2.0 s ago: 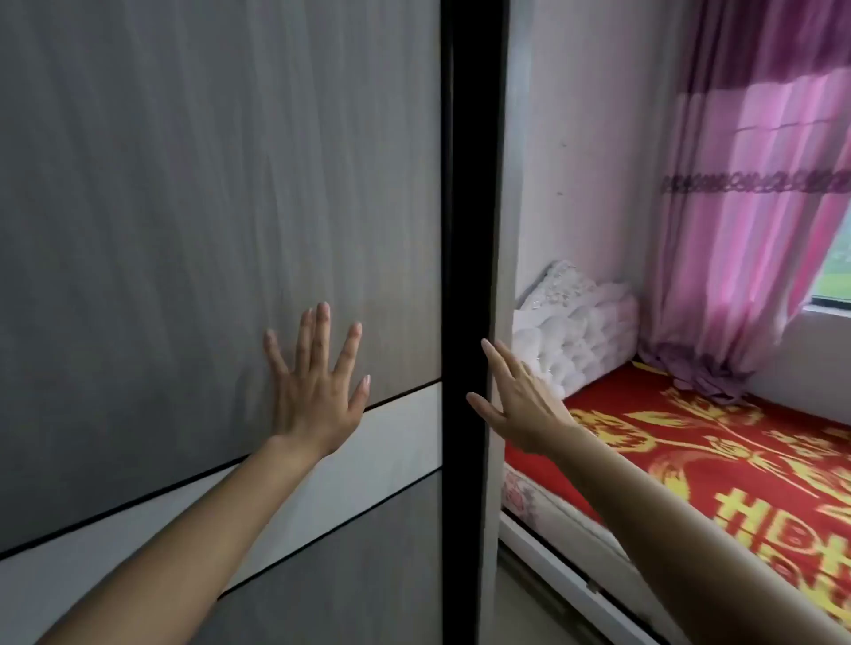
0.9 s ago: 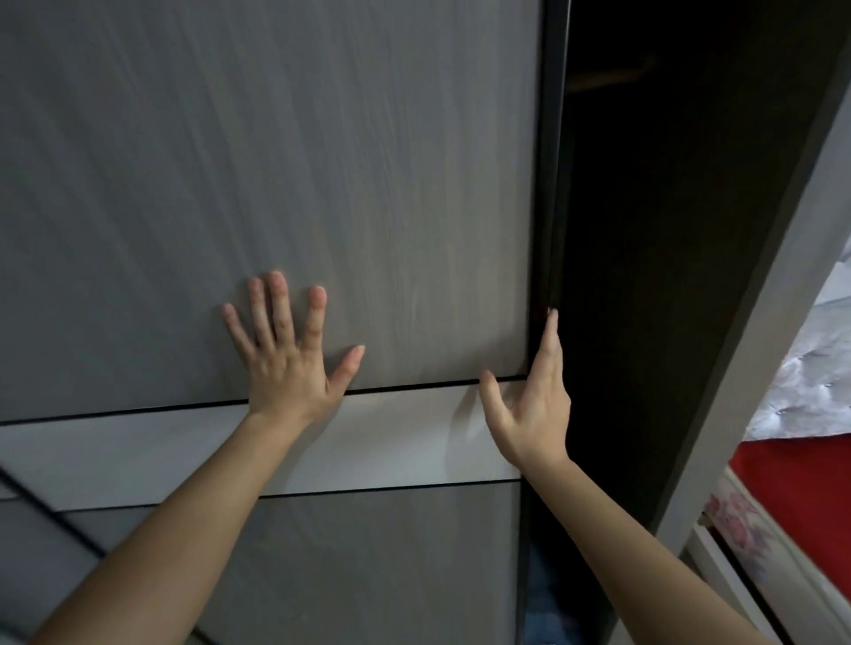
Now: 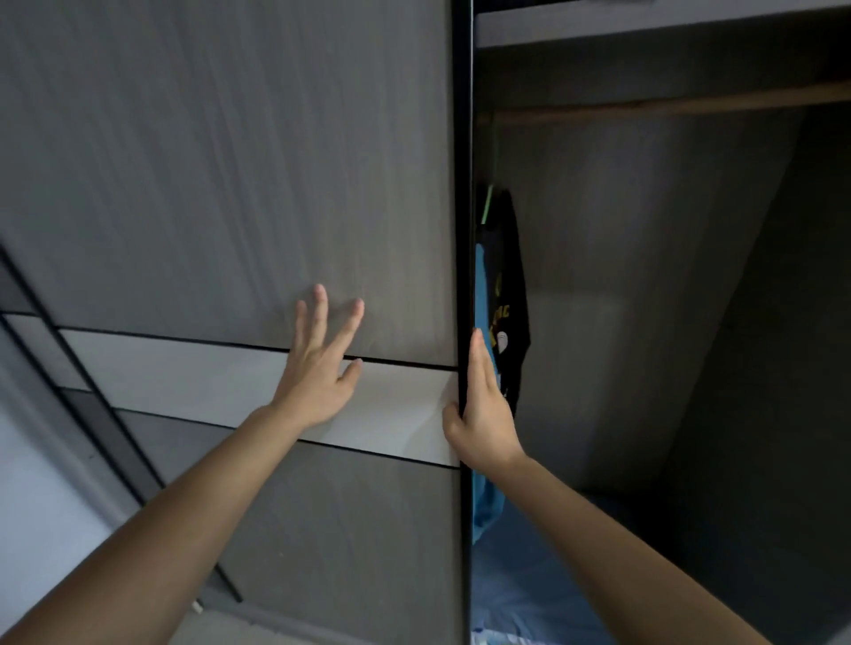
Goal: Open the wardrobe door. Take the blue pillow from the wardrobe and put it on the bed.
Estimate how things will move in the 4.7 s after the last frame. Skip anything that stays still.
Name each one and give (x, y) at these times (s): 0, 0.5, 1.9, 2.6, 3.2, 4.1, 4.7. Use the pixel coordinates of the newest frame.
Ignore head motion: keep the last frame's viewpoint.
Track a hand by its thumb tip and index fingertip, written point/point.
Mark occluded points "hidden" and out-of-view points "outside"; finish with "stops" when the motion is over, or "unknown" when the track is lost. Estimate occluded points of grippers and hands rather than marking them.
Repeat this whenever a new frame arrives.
gray sliding wardrobe door: (259, 319) (200, 341) (435, 573) stops
blue pillow: (545, 579) (545, 579) (545, 579) (545, 579) (540, 569) (589, 642) outside
left hand: (359, 359)/(356, 299) (288, 376)/(292, 315) (556, 521)/(557, 485) (521, 608)/(525, 568) (511, 583)/(513, 575) (530, 551)/(525, 558) (555, 605)/(544, 606)
right hand: (459, 398)/(478, 327) (374, 414)/(369, 345) (632, 528)/(637, 501) (560, 619)/(567, 583) (567, 609)/(567, 582) (606, 606)/(604, 588) outside/(649, 632)

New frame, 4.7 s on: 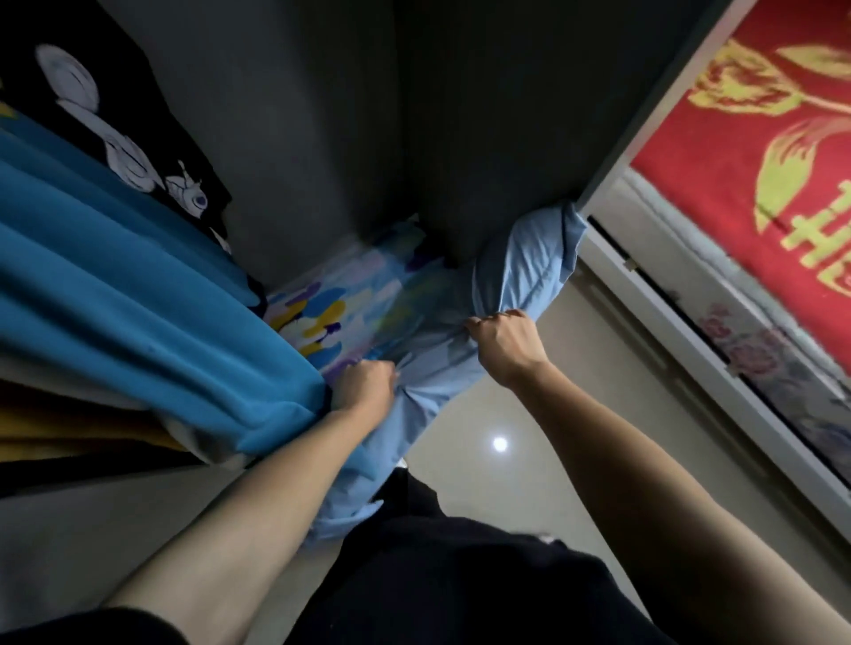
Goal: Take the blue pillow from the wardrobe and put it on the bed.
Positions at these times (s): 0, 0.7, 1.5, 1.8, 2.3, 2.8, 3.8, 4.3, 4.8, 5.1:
blue pillow: (432, 372) (742, 526) (808, 310) outside outside outside outside outside (781, 38) (778, 47)
left hand: (393, 367)/(384, 372) (578, 466)/(568, 471) (721, 289)/(704, 294) (833, 200)/(829, 206) outside outside outside outside (711, 71)/(694, 62) (708, 55)/(679, 53)
right hand: (485, 332)/(469, 323) (700, 418)/(666, 404) (842, 310)/(811, 296) outside outside outside outside outside (751, 85)/(765, 86) (787, 88)/(793, 139)

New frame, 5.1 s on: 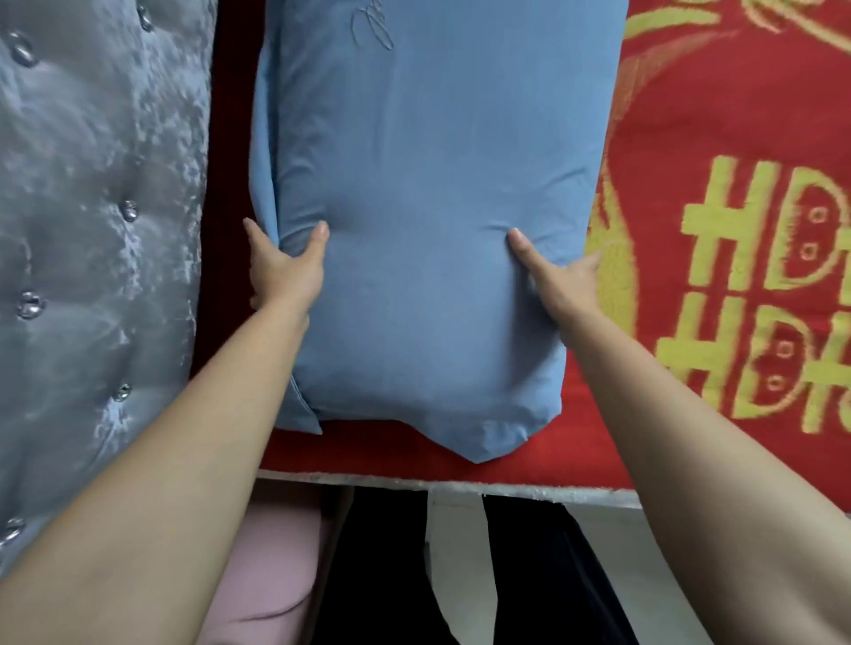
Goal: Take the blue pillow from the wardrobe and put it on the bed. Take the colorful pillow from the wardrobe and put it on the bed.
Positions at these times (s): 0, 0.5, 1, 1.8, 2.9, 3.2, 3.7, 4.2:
blue pillow: (432, 180) (398, 114) (379, 125) (394, 141) stops
left hand: (321, 224)/(268, 226) (183, 58)/(204, 111) (305, 224)/(263, 188) (488, 472)/(443, 420) unknown
right hand: (513, 231)/(577, 243) (543, 83)/(583, 121) (436, 228)/(472, 179) (583, 448)/(610, 376) unknown

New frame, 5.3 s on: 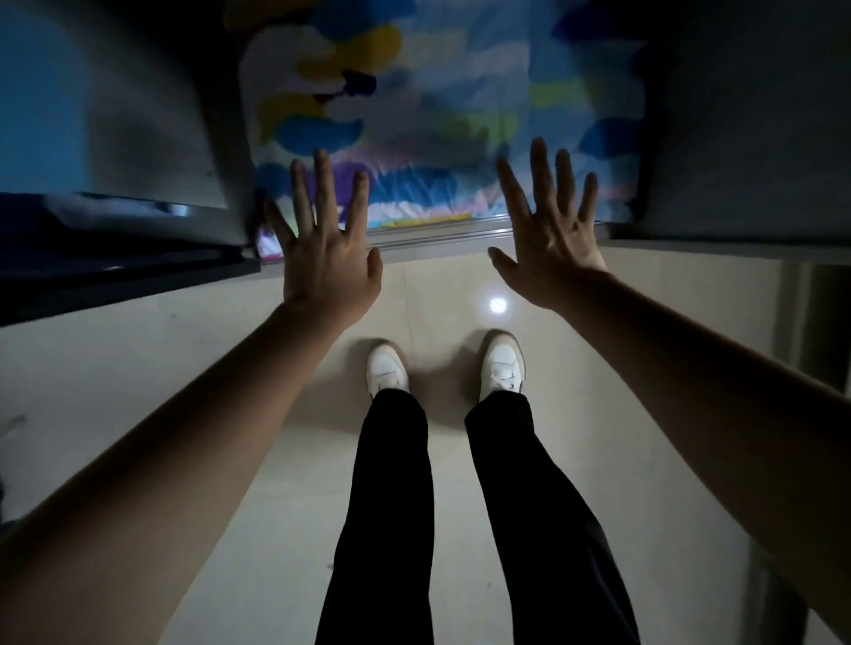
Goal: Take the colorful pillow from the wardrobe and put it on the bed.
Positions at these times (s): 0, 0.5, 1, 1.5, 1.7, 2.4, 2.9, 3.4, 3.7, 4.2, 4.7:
colorful patterned pillow: (439, 106) (439, 106) (435, 150) (415, 241) (433, 278) outside hidden hidden hidden hidden hidden
left hand: (373, 253)/(356, 173) (410, 232)/(400, 176) (397, 229)/(382, 234) (407, 338)/(397, 271) (391, 347)/(400, 292) unknown
right hand: (491, 246)/(508, 156) (462, 232)/(471, 176) (462, 246)/(470, 173) (462, 331)/(449, 273) (486, 351)/(469, 288) unknown

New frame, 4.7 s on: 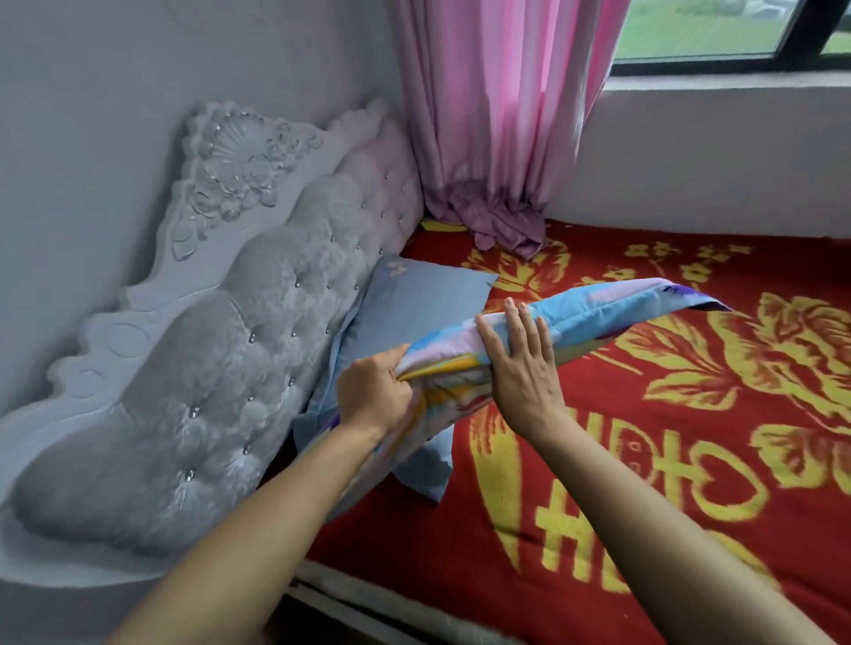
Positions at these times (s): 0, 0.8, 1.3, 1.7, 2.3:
colorful patterned pillow: (452, 379) (382, 345) (384, 361) (381, 341) (386, 344)
left hand: (402, 379)/(417, 346) (361, 313)/(354, 321) (351, 356)/(324, 350) (338, 309)/(338, 304) (334, 348)/(322, 336)
right hand: (500, 361)/(488, 318) (394, 398)/(411, 379) (374, 394)/(438, 399) (398, 359)/(443, 355) (413, 375)/(445, 363)

